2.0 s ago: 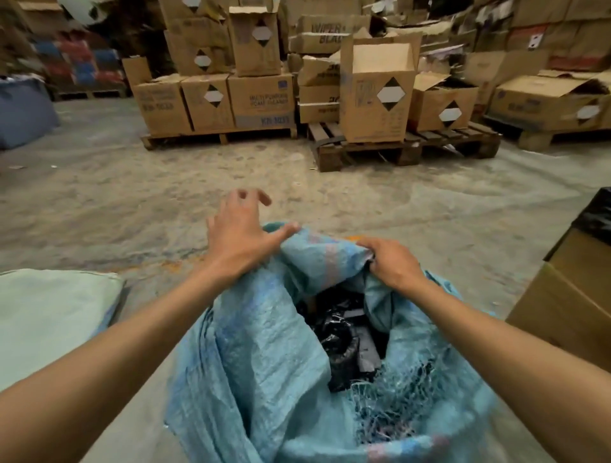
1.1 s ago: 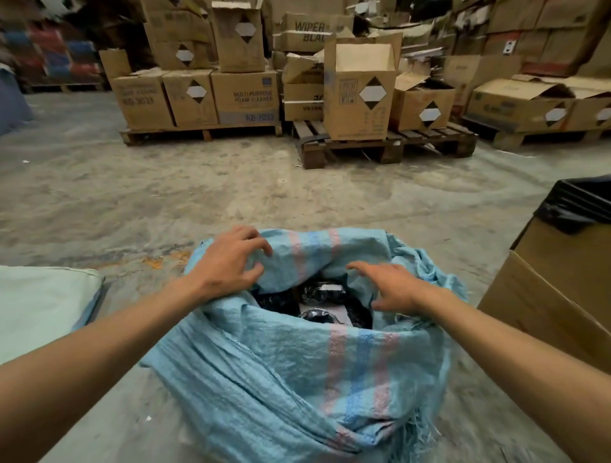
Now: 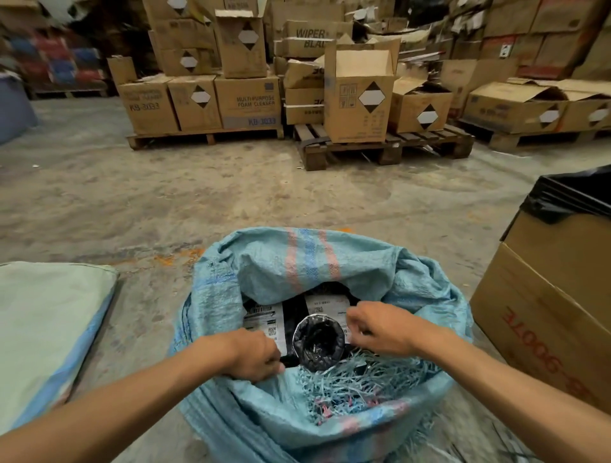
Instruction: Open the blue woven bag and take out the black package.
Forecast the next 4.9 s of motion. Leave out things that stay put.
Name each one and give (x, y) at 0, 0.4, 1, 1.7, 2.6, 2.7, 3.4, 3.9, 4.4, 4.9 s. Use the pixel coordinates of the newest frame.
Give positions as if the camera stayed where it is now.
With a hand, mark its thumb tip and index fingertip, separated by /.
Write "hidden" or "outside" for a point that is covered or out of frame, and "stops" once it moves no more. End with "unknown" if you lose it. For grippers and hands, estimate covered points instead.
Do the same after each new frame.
flat black package with label: (269, 327) (265, 320) (264, 322) (271, 302) (250, 258) (241, 256) outside outside outside outside
flat black package with label: (331, 311) (332, 311) (332, 305) (332, 283) (372, 237) (367, 233) (231, 453) outside outside outside
left hand: (285, 366)/(262, 370) (292, 352)/(283, 317) (262, 342)/(281, 304) (276, 298)/(270, 282) (267, 245)/(250, 244) (260, 253)/(244, 228) outside outside outside outside
right hand: (348, 332)/(358, 334) (355, 333)/(343, 334) (354, 327)/(325, 302) (343, 302)/(333, 268) (359, 245)/(364, 194) (354, 243)/(363, 186) (187, 460)/(208, 374) outside outside outside

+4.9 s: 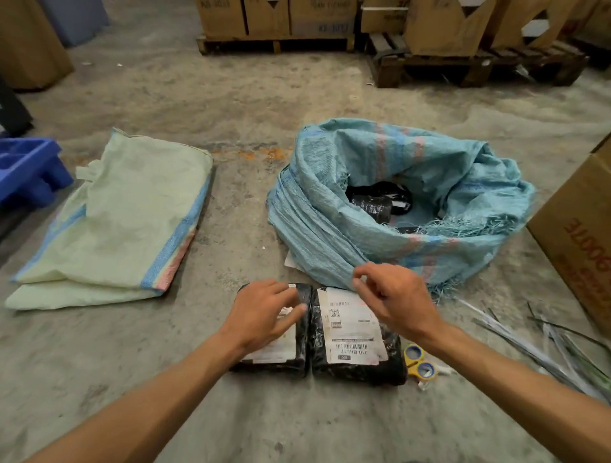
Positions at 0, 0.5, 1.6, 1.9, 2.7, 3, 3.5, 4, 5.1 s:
black wrapped cylindrical package: (372, 209) (380, 209) (392, 183) (350, 181) (256, 249) (268, 256) (266, 264) (273, 264) (273, 264)
small shiny black package: hidden (401, 202) (407, 193) (424, 161) (288, 226) (287, 221) (260, 231) (268, 233) (268, 233)
left hand: (309, 304)/(293, 307) (382, 194)/(381, 188) (404, 195)/(398, 155) (370, 193)/(356, 133) (265, 264)/(240, 217) (276, 271)/(254, 230) (272, 276)/(259, 243) (267, 221)/(267, 175) (350, 224)/(349, 214)
right hand: (353, 276)/(355, 278) (408, 199)/(400, 193) (401, 205)/(399, 168) (412, 190)/(426, 135) (279, 227)/(293, 214) (281, 234)/(292, 206) (255, 256)/(261, 217) (317, 183)/(321, 180) (355, 186)/(354, 160)

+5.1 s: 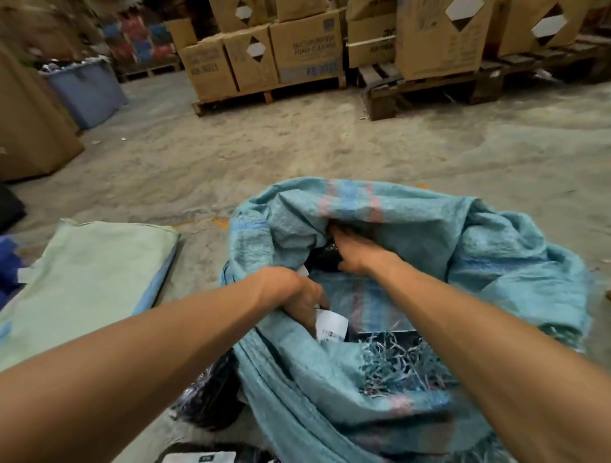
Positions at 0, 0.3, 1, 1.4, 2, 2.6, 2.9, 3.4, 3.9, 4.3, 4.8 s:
black cylindrical package with white label: (329, 326) (332, 317) (304, 299) (194, 335) outside outside outside outside stops
small shiny black package: (327, 256) (338, 251) (340, 261) (341, 269) outside outside outside outside outside stops
black cylindrical package with white label: hidden hidden hidden hidden hidden hidden hidden hidden hidden (389, 405) (382, 362)
left hand: (318, 336)/(324, 311) (328, 324)/(329, 301) (317, 313)/(287, 293) (217, 362)/(161, 245) outside outside outside outside outside (257, 341)/(281, 325) (338, 364)/(340, 353)
right hand: (334, 263)/(330, 227) (342, 264)/(346, 241) (328, 326)/(339, 295) (326, 297)/(350, 251) outside outside outside outside outside/(37, 462) (352, 273)/(336, 271) (402, 377)/(384, 347)

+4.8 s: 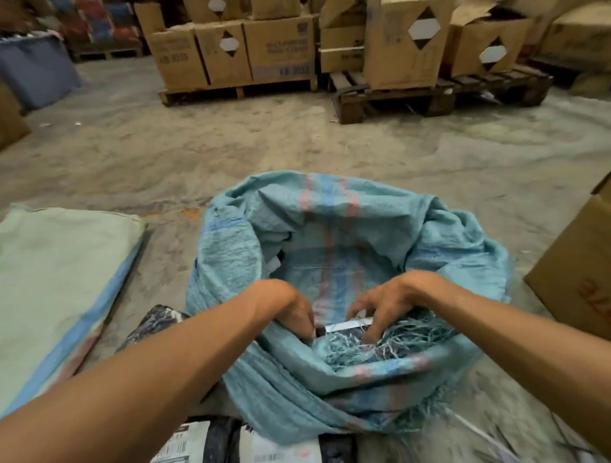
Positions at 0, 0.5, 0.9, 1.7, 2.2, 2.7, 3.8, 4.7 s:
black cylindrical package with white label: (274, 263) (267, 257) (271, 241) (317, 264) (289, 258) (84, 424) outside hidden
black cylindrical package with white label: (346, 330) (353, 311) (375, 311) (370, 274) (349, 275) (261, 362) outside outside
left hand: (307, 338)/(309, 330) (285, 280)/(285, 259) (284, 271)/(289, 251) (313, 251)/(310, 237) (282, 241)/(276, 231) (143, 372)/(120, 368) outside (285, 412)/(264, 402)
right hand: (363, 346)/(348, 324) (365, 333)/(353, 290) (325, 304)/(309, 306) (346, 276)/(380, 272) (330, 273)/(345, 275) (260, 316)/(296, 309) outside (369, 286)/(361, 280)

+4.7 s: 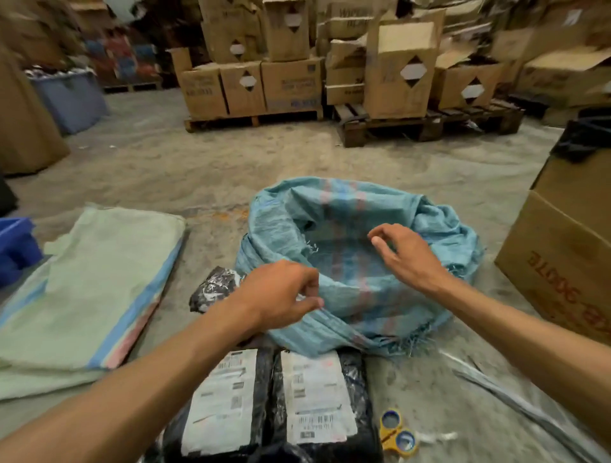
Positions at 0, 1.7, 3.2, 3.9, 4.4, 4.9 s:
blue woven bag: (358, 265) (374, 261) (407, 256) stops
black cylindrical package with white label: hidden hidden (375, 225) (310, 238) (271, 288) (282, 303)
black cylindrical package with white label: hidden hidden (416, 219) (376, 235) (319, 307) (325, 300)
left hand: (326, 298)/(313, 293) (296, 246)/(297, 248) (368, 211)/(357, 216) (273, 221)/(290, 222) (250, 263)/(253, 264) (263, 289)/(263, 291)
right hand: (374, 238)/(369, 237) (420, 248)/(416, 246) (406, 219)/(416, 209) (378, 227)/(397, 219) (309, 309)/(327, 295) (320, 320)/(337, 304)

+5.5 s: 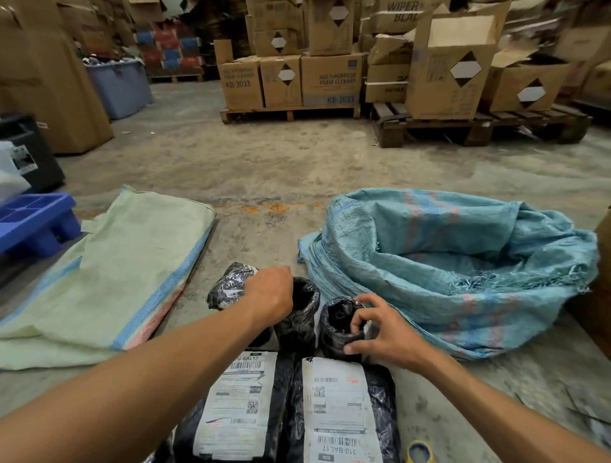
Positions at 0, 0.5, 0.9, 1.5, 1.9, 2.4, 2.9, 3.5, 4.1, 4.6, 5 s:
blue woven bag: (447, 267) (447, 267) (447, 267) (431, 284) (426, 286) (444, 282) (431, 270) (409, 268) (419, 278) (434, 271) (440, 271)
black cylindrical package with white label: (298, 315) (295, 318) (320, 317) stops
left hand: (274, 293)/(278, 276) (281, 271)/(286, 265) (407, 276)/(402, 252) (401, 307)/(390, 301) (405, 306)/(394, 301) (394, 279)/(368, 279) (362, 291)/(351, 275) (321, 267)/(318, 234) (336, 286)/(343, 266) (384, 269)/(381, 267) (404, 303)/(392, 289)
right hand: (343, 351)/(357, 337) (344, 311)/(355, 310) (425, 303)/(426, 293) (472, 293)/(506, 264) (461, 284)/(484, 268) (425, 250)/(409, 241) (373, 215)/(375, 204) (388, 270)/(368, 260) (403, 287)/(389, 279) (428, 355)/(412, 302) (432, 333)/(419, 306)

